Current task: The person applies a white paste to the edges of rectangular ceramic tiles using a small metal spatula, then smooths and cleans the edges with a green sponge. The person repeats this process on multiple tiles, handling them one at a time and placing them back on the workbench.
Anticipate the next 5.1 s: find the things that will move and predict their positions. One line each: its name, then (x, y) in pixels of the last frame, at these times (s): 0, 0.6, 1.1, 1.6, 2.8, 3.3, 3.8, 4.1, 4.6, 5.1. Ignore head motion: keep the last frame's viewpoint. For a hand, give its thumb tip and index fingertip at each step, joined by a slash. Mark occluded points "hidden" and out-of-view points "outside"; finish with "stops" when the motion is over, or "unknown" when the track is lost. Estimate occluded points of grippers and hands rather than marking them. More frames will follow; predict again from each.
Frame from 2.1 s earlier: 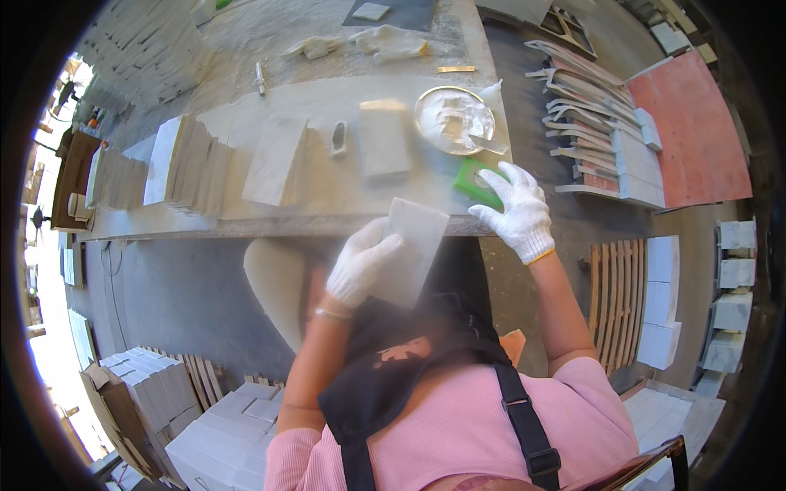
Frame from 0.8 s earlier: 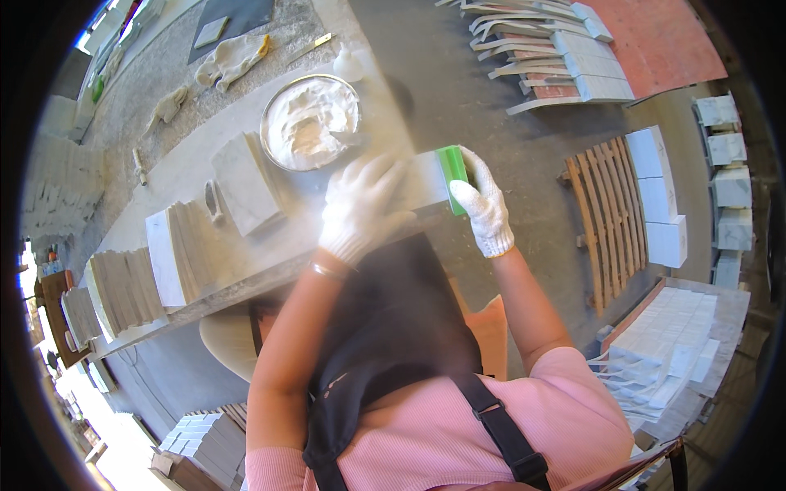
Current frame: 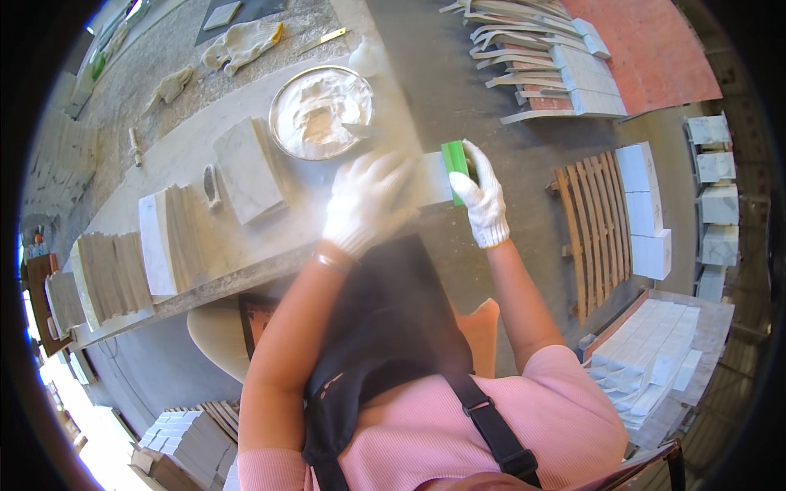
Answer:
green sponge block: (456, 169) (470, 178) (458, 187) (450, 150) (452, 160) (450, 152) (423, 167) (386, 163) stops
white marble tile: (413, 184) (413, 184) (409, 185) (411, 183) (411, 182) (409, 182) (362, 236) (331, 265) (345, 272) (362, 283)
left hand: (410, 212)/(408, 165) (410, 212)/(408, 166) (413, 215)/(409, 165) (413, 215)/(409, 166) (411, 210)/(406, 164) (424, 213)/(408, 159) (373, 268)/(341, 215) (351, 293)/(306, 253) (360, 308)/(318, 267) (377, 313)/(343, 270)
right hand: (453, 183)/(465, 147) (467, 186)/(473, 152) (455, 195)/(466, 160) (450, 159)/(457, 129) (449, 170)/(460, 138) (450, 156)/(460, 129) (421, 177)/(439, 142) (389, 181)/(406, 149) (395, 278)/(383, 253) (391, 275)/(377, 266)

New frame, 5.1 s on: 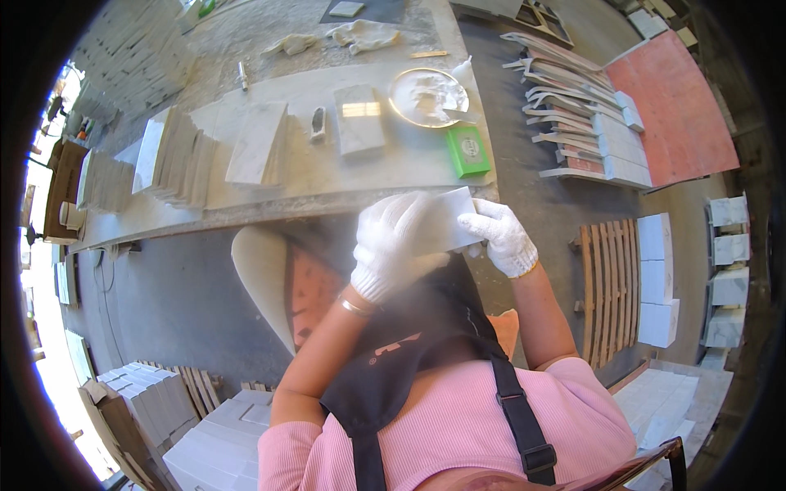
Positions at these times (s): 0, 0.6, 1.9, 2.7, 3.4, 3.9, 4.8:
white marble tile: (436, 222) (405, 210) (383, 206) (403, 242) (414, 256) (282, 172) (259, 136)
left hand: (437, 258)/(429, 200) (391, 233)/(395, 210) (364, 217)/(372, 211) (385, 224)/(398, 216) (411, 242)/(415, 223) (276, 151)/(278, 135) (291, 120)/(270, 106)
right hand: (464, 217)/(448, 216) (451, 234)/(433, 206) (418, 248)/(438, 202) (439, 230)/(430, 214) (421, 196)/(422, 176) (442, 211)/(438, 194) (430, 228)/(426, 216)

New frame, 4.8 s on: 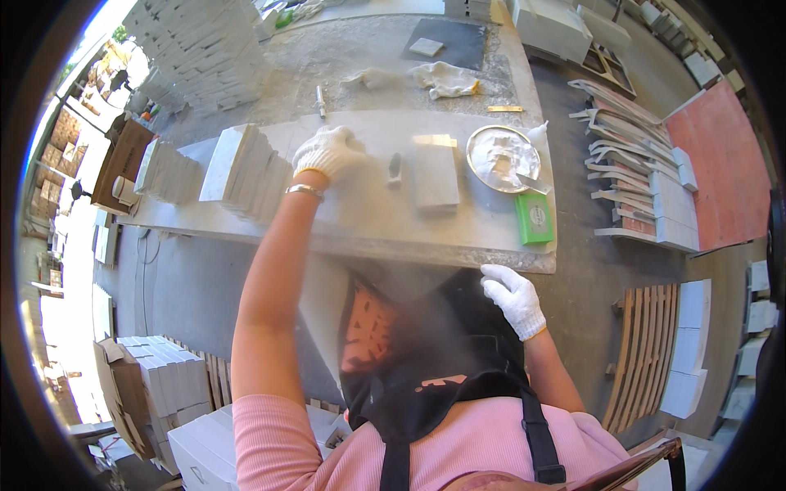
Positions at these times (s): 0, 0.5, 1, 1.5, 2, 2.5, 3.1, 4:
white marble tile: (436, 171) (436, 171) (436, 171) (438, 178) (438, 176) (445, 221) (443, 239) (227, 158)
left hand: (369, 160)/(349, 140) (460, 213)/(452, 178) (412, 193)/(398, 172) (428, 201)/(416, 198) (435, 206)/(422, 199) (435, 264)/(428, 234) (433, 276)/(424, 229) (206, 160)/(203, 150)
right hand: (487, 285)/(485, 272) (478, 230)/(479, 206) (464, 216)/(468, 197) (449, 230)/(445, 212) (460, 202)/(462, 205) (465, 244)/(453, 232) (466, 277)/(456, 246) (486, 238)/(484, 221)

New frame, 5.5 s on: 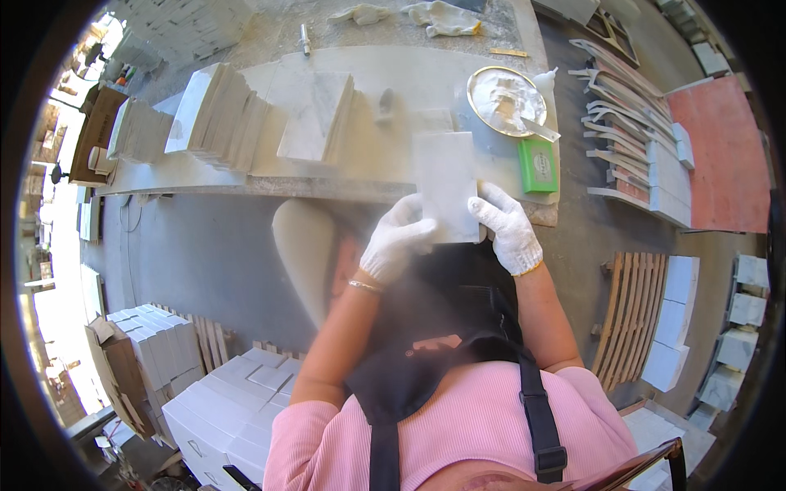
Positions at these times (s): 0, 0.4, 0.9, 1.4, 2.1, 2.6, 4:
white marble tile: (447, 187) (458, 228) (455, 240) (465, 243) (443, 222) (441, 223) (437, 208)
left hand: (435, 221)/(436, 198) (438, 196)/(436, 179) (432, 226)/(454, 210) (439, 226)/(461, 211) (416, 209)/(443, 194) (416, 209)/(440, 194) (398, 203)/(411, 195)
right hand: (477, 200)/(466, 181) (483, 239)/(472, 218) (467, 241)/(482, 200) (490, 183)/(486, 165) (484, 263)/(494, 205) (483, 259)/(478, 218) (540, 190)/(508, 181)

